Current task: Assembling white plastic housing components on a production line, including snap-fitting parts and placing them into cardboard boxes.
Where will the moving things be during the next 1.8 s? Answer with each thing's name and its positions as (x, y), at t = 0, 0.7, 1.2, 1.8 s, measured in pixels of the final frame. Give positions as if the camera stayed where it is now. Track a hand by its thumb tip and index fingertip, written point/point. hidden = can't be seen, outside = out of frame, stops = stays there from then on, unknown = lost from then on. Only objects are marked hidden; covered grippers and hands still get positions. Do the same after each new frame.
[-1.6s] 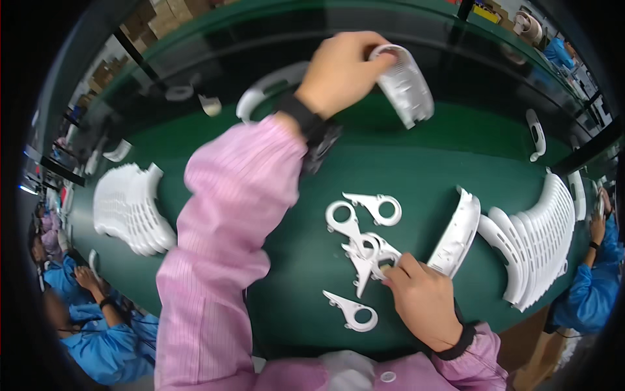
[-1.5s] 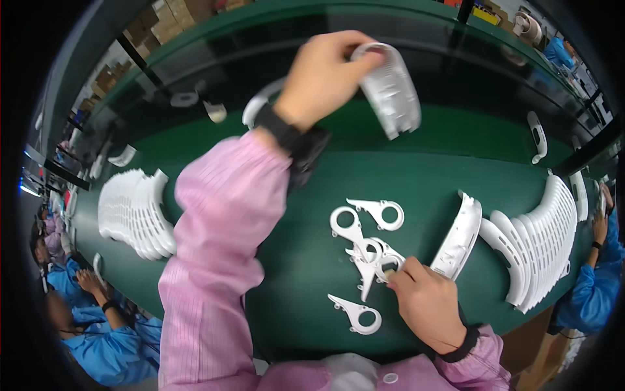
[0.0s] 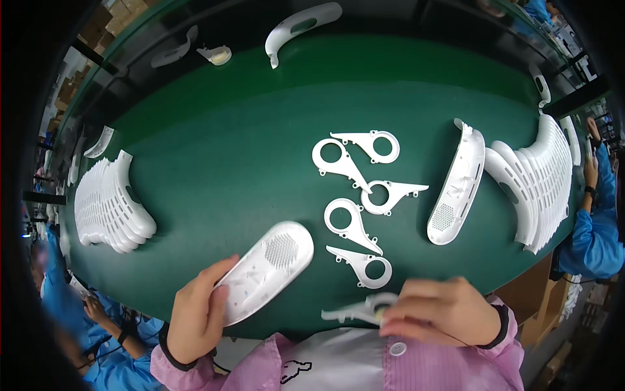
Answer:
white oblong housing shell with speaker grille: (262, 272) (311, 301) stops
white ring bracket with pointed tail: (367, 310) (379, 208) stops
white ring bracket with pointed tail: (360, 265) (348, 292) (325, 292) (326, 295)
left hand: (226, 289)/(230, 258) (299, 337)/(288, 283) (297, 346)/(283, 288) (298, 343)/(298, 298)
right hand: (390, 319)/(394, 307) (370, 312)/(368, 298) (348, 312)/(346, 295) (355, 318)/(350, 297)

